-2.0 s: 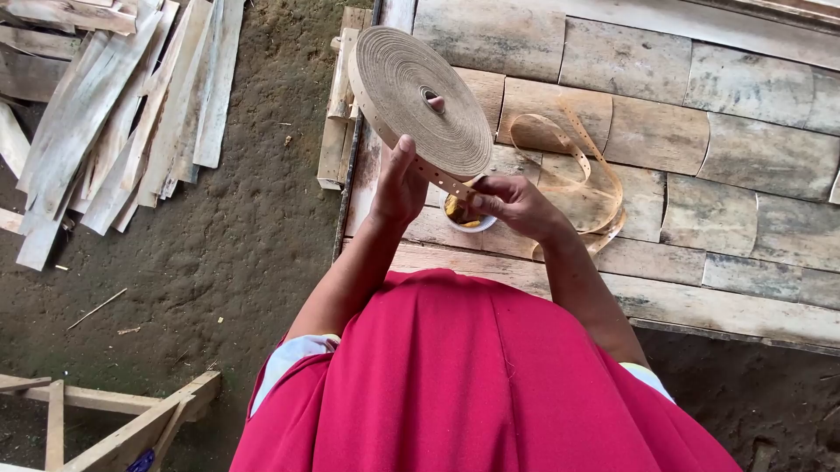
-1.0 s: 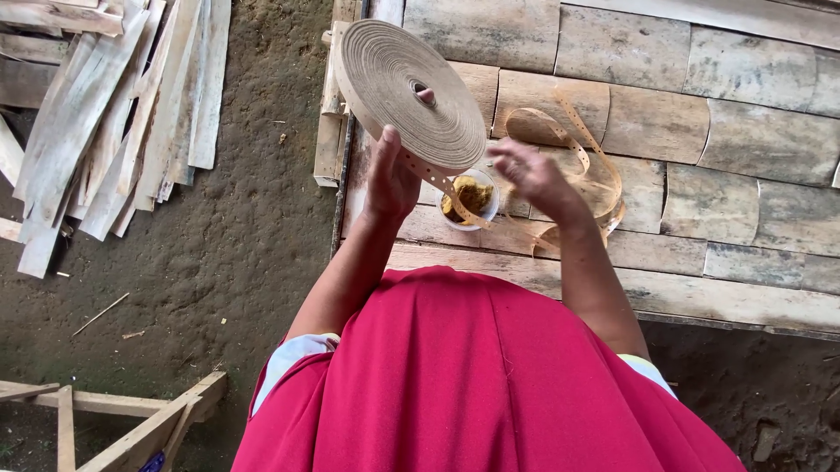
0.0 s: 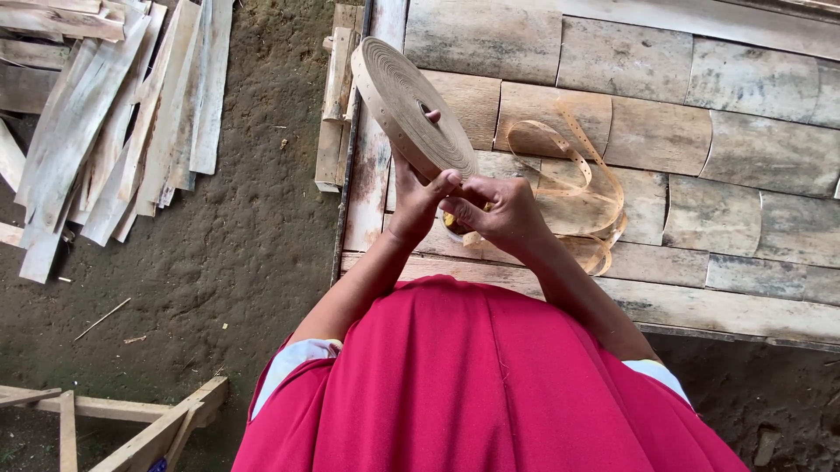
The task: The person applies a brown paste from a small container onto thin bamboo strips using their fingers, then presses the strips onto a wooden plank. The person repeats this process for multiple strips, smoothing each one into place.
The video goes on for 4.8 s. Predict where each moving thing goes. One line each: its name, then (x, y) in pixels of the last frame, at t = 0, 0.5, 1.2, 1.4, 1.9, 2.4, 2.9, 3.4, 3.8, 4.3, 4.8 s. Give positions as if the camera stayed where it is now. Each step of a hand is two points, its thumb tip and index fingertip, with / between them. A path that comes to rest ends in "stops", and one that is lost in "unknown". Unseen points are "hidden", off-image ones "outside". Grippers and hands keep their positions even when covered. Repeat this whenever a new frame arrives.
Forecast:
large roll of brown paper tape: (415, 111) (419, 110) (435, 57) (471, 56) (498, 71) (496, 75) (495, 74) (495, 88) stops
long perforated brown tape strip: (610, 207) (607, 185) (613, 160) (614, 163) (619, 153) (606, 147) (601, 128) (528, 139) (502, 166) (524, 191) (504, 170)
left hand: (462, 167)/(408, 113) (455, 153)/(416, 111) (491, 114)/(423, 40) (501, 129)/(486, 37) (504, 136)/(530, 70) (502, 141)/(526, 77) (493, 140)/(524, 79) (493, 172)/(503, 179) (480, 193)/(495, 201) (434, 236)/(434, 250) (447, 221)/(446, 236)
right hand: (443, 200)/(457, 212) (446, 176)/(451, 189) (484, 135)/(480, 147) (536, 115)/(537, 120) (584, 95)/(580, 100) (536, 73)/(533, 77) (546, 63)/(540, 65) (571, 83)/(568, 77) (495, 166)/(486, 166) (639, 133)/(636, 129) (442, 246)/(447, 208)

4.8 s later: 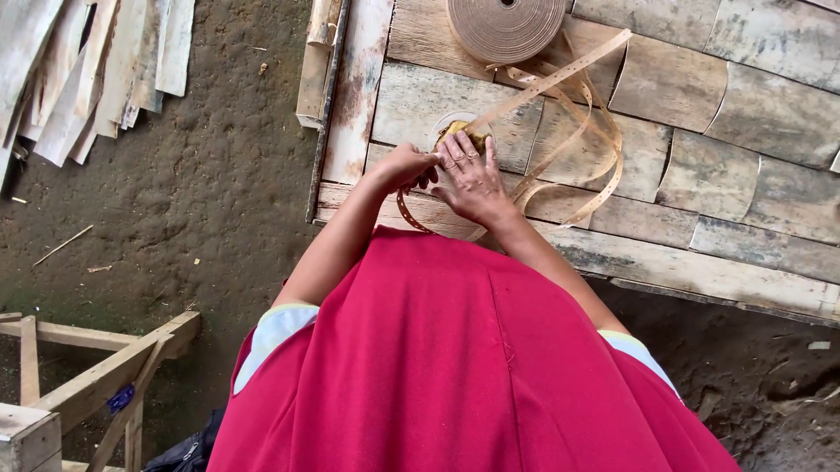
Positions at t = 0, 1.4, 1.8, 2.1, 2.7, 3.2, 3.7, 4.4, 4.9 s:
long perforated brown tape strip: (505, 108) (429, 184) (415, 177) (419, 180) (471, 128) (564, 149) (554, 155) (548, 167) (520, 161)
left hand: (437, 161)/(436, 178) (416, 229)/(402, 268) (381, 211)/(380, 252) (397, 209)/(396, 251) (406, 165)/(404, 214) (436, 154)/(430, 174) (452, 153)/(442, 172) (449, 151)/(442, 162) (442, 121)/(438, 143)
right hand: (431, 187)/(439, 146) (441, 180)/(450, 139) (430, 176)/(449, 143) (430, 184)/(445, 144) (549, 117)/(543, 93) (706, 156)/(718, 133) (690, 196)/(714, 167) (439, 184)/(461, 139) (442, 180)/(459, 143)

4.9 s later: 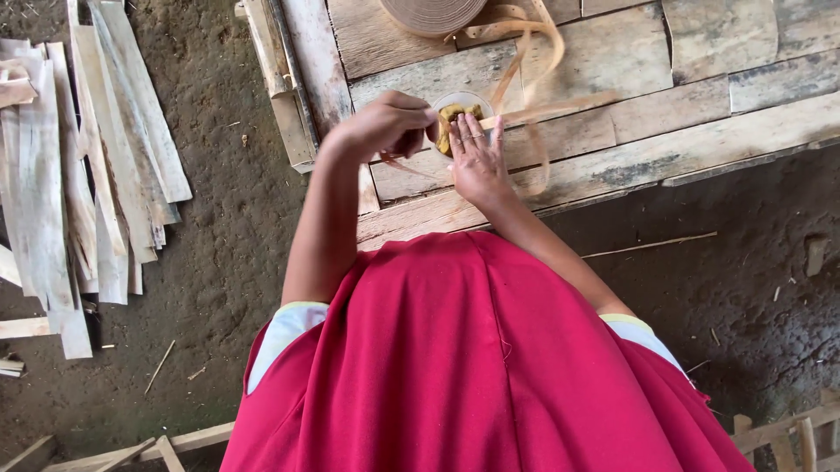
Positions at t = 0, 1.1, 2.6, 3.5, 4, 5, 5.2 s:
long perforated brown tape strip: (518, 115) (455, 125) (244, 64) outside outside outside outside
left hand: (428, 118)/(434, 140) (416, 240)/(437, 201) (268, 105)/(280, 87) (305, 22)/outside outside outside outside
right hand: (450, 167)/(451, 125) (458, 45)/(434, 39) (210, 32)/(225, 38) outside outside outside outside

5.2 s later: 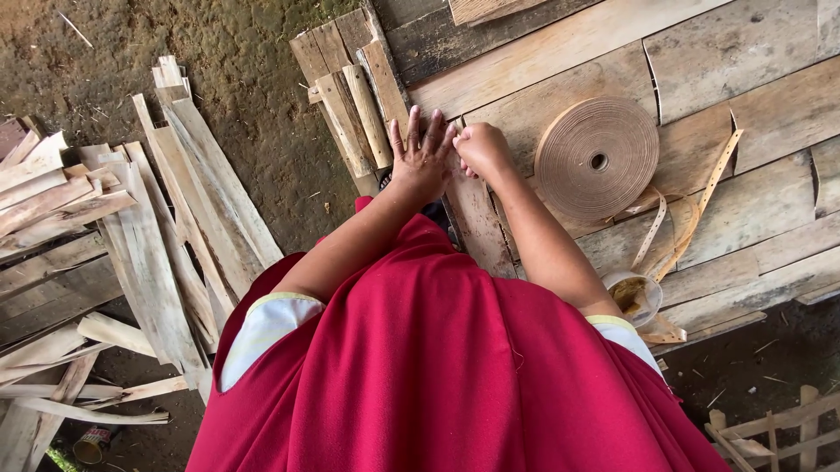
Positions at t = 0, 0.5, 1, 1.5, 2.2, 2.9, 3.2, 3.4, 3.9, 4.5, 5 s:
long perforated brown tape strip: (462, 144) (460, 142) (469, 163) (456, 189) (446, 141) (439, 173) (439, 181) (440, 187) (438, 142) (454, 158) (478, 201)
left hand: (452, 177)/(452, 128) (450, 169)/(449, 128) (449, 138)/(459, 114) (460, 125)/(456, 124) (432, 115)/(448, 100) (426, 146)/(454, 124) (422, 150)/(453, 135) (422, 155)/(452, 139) (424, 147)/(443, 141) (436, 143)/(450, 143) (503, 102)/(504, 60)
right hand: (460, 144)/(456, 156) (471, 136)/(473, 141) (466, 143)/(465, 132) (450, 148)/(457, 124) (442, 150)/(437, 159) (438, 145)/(436, 150) (441, 146)/(436, 154) (438, 147)/(436, 156) (439, 142)/(438, 156) (462, 136)/(458, 147) (497, 166)/(489, 176)

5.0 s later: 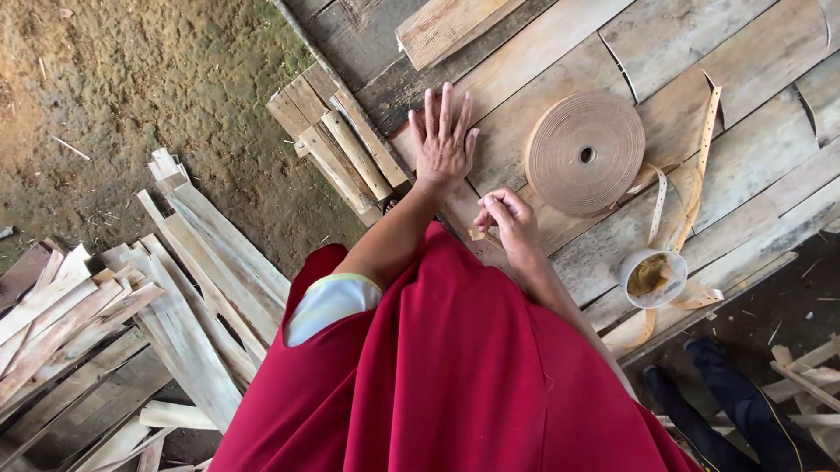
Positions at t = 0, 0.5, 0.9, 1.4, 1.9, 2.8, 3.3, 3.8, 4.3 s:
long perforated brown tape strip: (479, 233) (487, 232) (505, 255) (579, 311) (551, 372) outside outside outside outside
left hand: (477, 130)/(468, 93) (471, 132)/(463, 91) (518, 184)/(528, 166) (583, 310)/(582, 281) (546, 378)/(548, 350) outside outside outside outside
right hand: (487, 198)/(483, 208) (497, 199)/(489, 207) (533, 249)/(530, 231) (598, 327)/(604, 303) (582, 393)/(588, 381) outside outside outside/(704, 467) outside

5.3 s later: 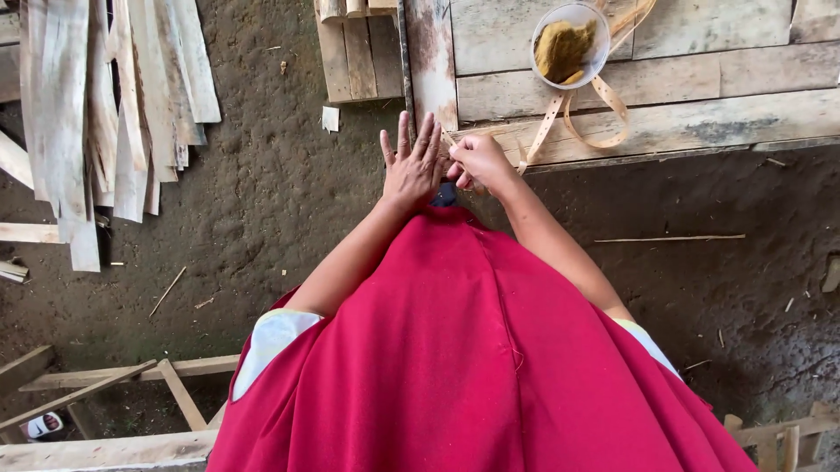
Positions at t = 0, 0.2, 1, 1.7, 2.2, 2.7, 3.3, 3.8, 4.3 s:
long perforated brown tape strip: (453, 142) (454, 146) (461, 140) (496, 155) (488, 163) (443, 138) (442, 141) stops
left hand: (443, 160)/(440, 124) (449, 163)/(447, 129) (448, 164)/(449, 136) (494, 120)/(489, 118) (499, 149)/(493, 148) (446, 115)/(445, 109) (441, 124)/(442, 116) (436, 119)/(453, 123) (439, 140)/(452, 122)
right hand: (454, 153)/(451, 159) (455, 154)/(452, 160) (480, 146)/(478, 153) (488, 134)/(484, 121) (510, 135)/(496, 124) (432, 143)/(431, 155) (435, 154)/(431, 165) (422, 146)/(422, 163) (430, 146)/(428, 159)

